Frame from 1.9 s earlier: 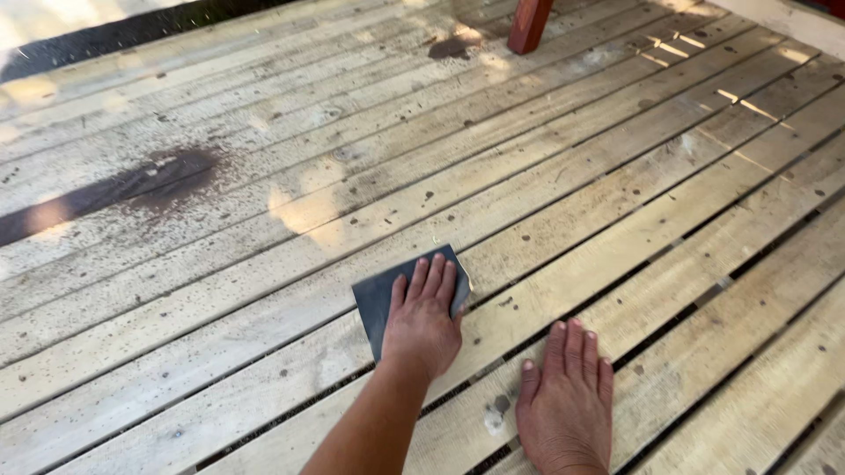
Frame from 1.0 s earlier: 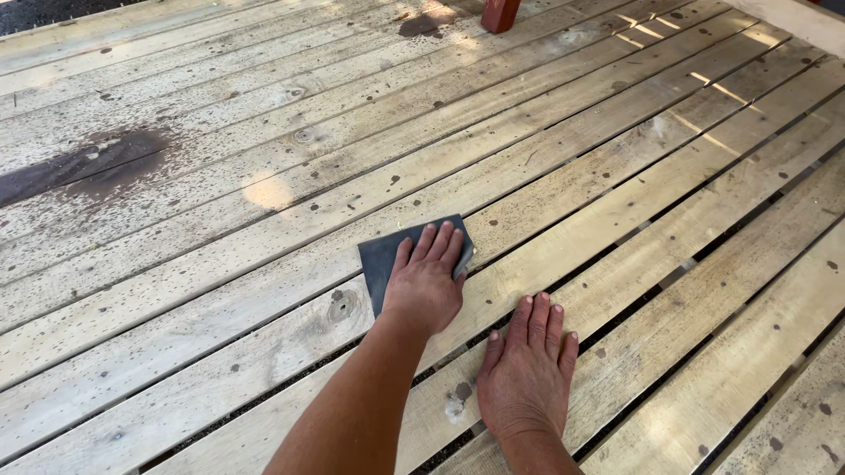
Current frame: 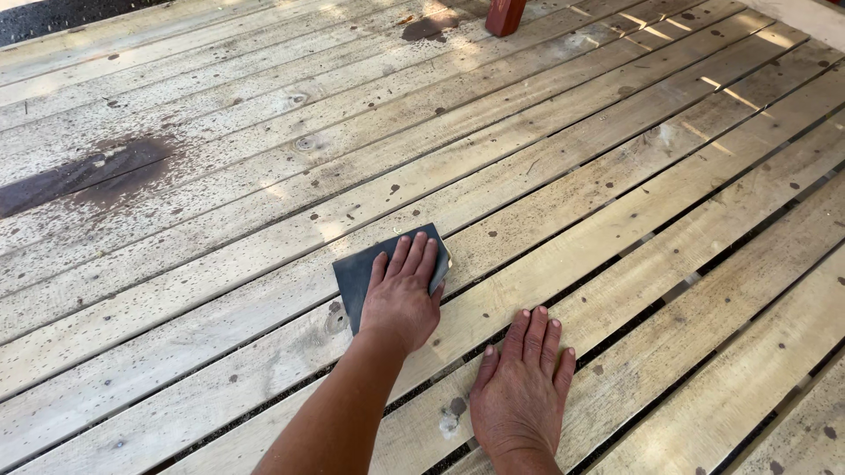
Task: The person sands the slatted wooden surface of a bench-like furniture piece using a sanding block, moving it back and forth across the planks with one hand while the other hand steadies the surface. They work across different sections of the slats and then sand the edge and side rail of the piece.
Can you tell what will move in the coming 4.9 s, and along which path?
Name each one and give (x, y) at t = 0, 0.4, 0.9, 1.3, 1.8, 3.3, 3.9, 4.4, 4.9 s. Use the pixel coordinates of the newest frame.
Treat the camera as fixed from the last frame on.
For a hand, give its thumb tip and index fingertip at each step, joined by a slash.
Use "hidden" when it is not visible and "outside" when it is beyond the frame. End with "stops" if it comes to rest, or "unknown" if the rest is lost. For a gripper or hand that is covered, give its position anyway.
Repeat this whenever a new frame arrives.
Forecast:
dark grey sandpaper pad: (388, 276) (372, 307) (361, 299) (349, 343) (342, 337) (412, 407) (480, 428) outside outside
left hand: (441, 288)/(432, 243) (426, 318)/(423, 269) (416, 309)/(408, 260) (403, 361)/(397, 304) (395, 355)/(390, 300) (464, 445)/(466, 361) (540, 471)/(540, 390) outside/(658, 461) outside
right hand: (492, 347)/(530, 311) (492, 345)/(531, 308) (492, 345)/(531, 307) (493, 346)/(531, 306) (494, 347)/(531, 309) (515, 344)/(528, 303) (644, 472)/(649, 423) outside outside

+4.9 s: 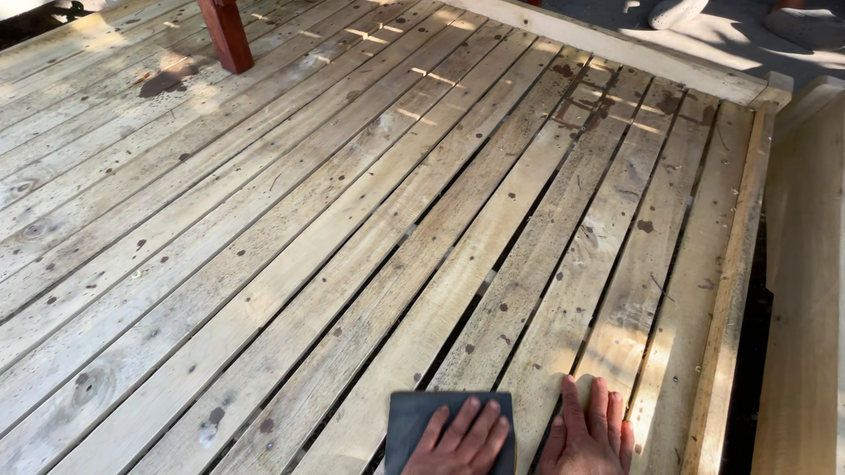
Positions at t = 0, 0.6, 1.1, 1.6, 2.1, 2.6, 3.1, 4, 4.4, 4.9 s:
dark grey sandpaper pad: (449, 435) (456, 389) (459, 436) (499, 444) (541, 451) outside (519, 474) (535, 448) (546, 402) (548, 405)
left hand: (496, 443)/(501, 401) (499, 433)/(504, 375) (505, 451)/(517, 410) unknown
right hand: (559, 414)/(573, 379) (553, 422)/(572, 385) (560, 424)/(574, 391) (599, 414)/(598, 379) (644, 408)/(637, 378) (650, 403)/(634, 378) (639, 406)/(625, 384) (656, 406)/(630, 385) (669, 412)/(638, 388) (668, 407)/(637, 383)

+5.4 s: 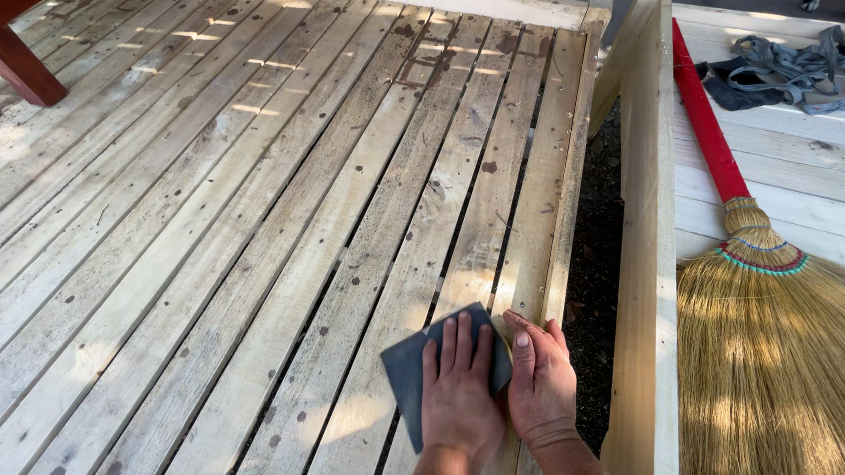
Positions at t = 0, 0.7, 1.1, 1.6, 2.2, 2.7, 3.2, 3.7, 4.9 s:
dark grey sandpaper pad: (444, 369) (415, 443) (428, 365) (439, 325) (431, 360) (466, 238) (420, 397) (421, 402) (437, 345)
left hand: (498, 384)/(479, 332) (455, 421)/(455, 403) (491, 375)/(486, 355) (500, 333)/(495, 326) (488, 360)/(491, 335) (521, 248)/(514, 238) (472, 410)/(475, 391) (482, 411)/(484, 381) (489, 352)/(490, 340)
right hand: (524, 330)/(508, 316) (515, 330)/(505, 317) (511, 332)/(505, 316) (519, 336)/(509, 313) (530, 269)/(518, 257) (540, 263)/(529, 248) (531, 261)/(521, 250) (503, 287)/(499, 273) (510, 292)/(499, 284)

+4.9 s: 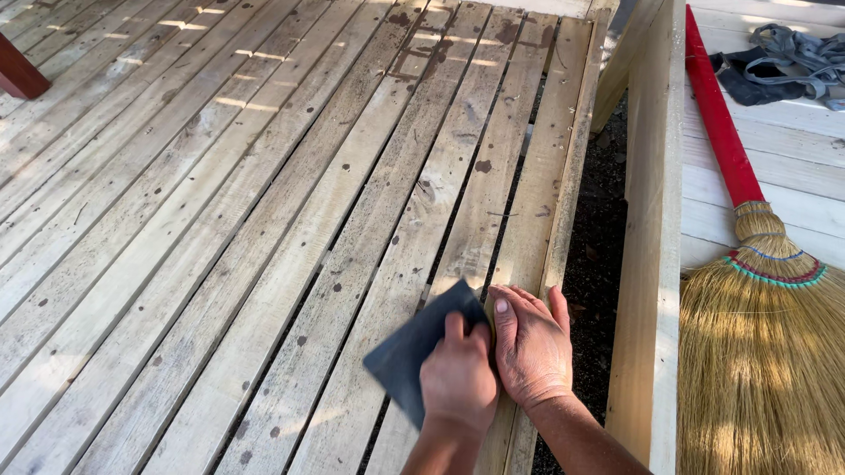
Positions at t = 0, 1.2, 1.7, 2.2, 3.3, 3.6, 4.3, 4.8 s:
dark grey sandpaper pad: (426, 352) (421, 363) (427, 344) (427, 350) (340, 413) (360, 375) (346, 343) (379, 346)
left hand: (481, 360)/(482, 348) (482, 365)/(474, 351) (481, 349)/(477, 340) (478, 357)/(475, 351) (391, 418)/(404, 401) (404, 389)/(416, 374) (396, 357)/(388, 316) (427, 362)/(430, 325)
right hand: (503, 300)/(492, 290) (501, 300)/(495, 290) (503, 300)/(495, 289) (504, 298)/(496, 289) (506, 296)/(499, 288) (504, 300)/(501, 286) (490, 324)/(504, 285) (491, 327)/(503, 287)

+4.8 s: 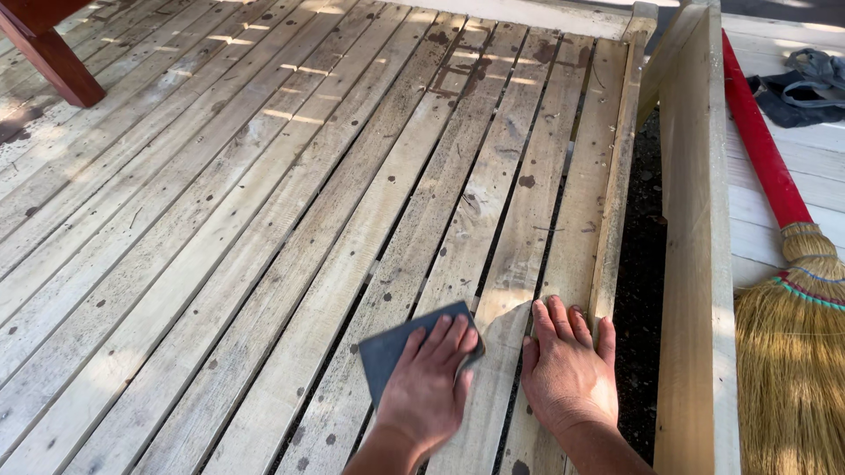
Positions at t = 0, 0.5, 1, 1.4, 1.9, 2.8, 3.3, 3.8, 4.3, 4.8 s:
dark grey sandpaper pad: (417, 356) (428, 350) (429, 353) (421, 361) (434, 352) (417, 337) (378, 333) (351, 341) (341, 364) (333, 396)
left hand: (466, 375)/(467, 337) (479, 362)/(478, 323) (476, 376)/(482, 339) (478, 366)/(471, 320) (488, 360)/(485, 314) (473, 360)/(464, 311) (429, 339)/(416, 299) (404, 349)/(394, 307) (388, 380)/(386, 335) (387, 394)/(383, 356)
right hand: (531, 341)/(542, 302) (533, 342)/(542, 299) (534, 312)/(541, 279) (524, 313)/(542, 282) (520, 315)/(541, 284) (521, 315)/(542, 283) (522, 311)/(545, 280) (521, 311)/(547, 281) (519, 311)/(540, 273) (454, 347)/(481, 306)

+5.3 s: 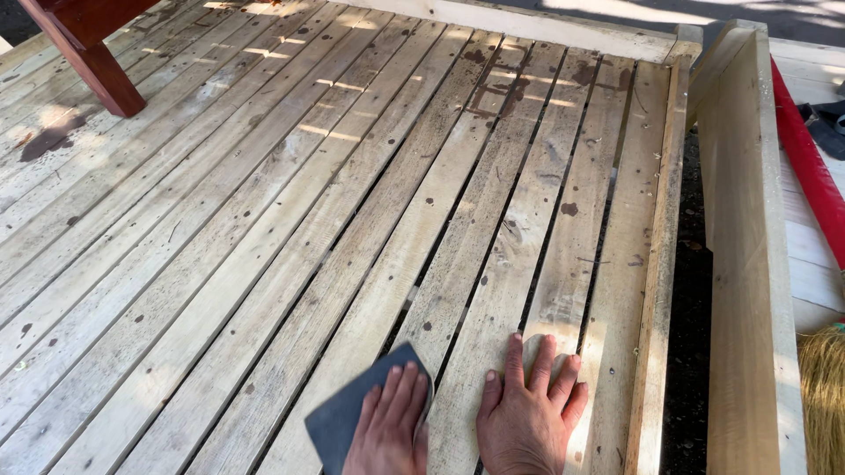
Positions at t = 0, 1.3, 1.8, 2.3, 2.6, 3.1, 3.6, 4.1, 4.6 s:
dark grey sandpaper pad: (367, 409) (384, 340) (377, 350) (398, 361) (391, 375) (358, 364) (349, 376) (316, 360) (297, 369)
left hand: (424, 408)/(419, 362) (435, 347)/(432, 309) (429, 360)/(427, 318) (448, 377)/(450, 331) (445, 396)/(443, 347) (415, 368)/(401, 325) (403, 388)/(394, 346) (372, 369)/(362, 327) (352, 379)/(342, 338)

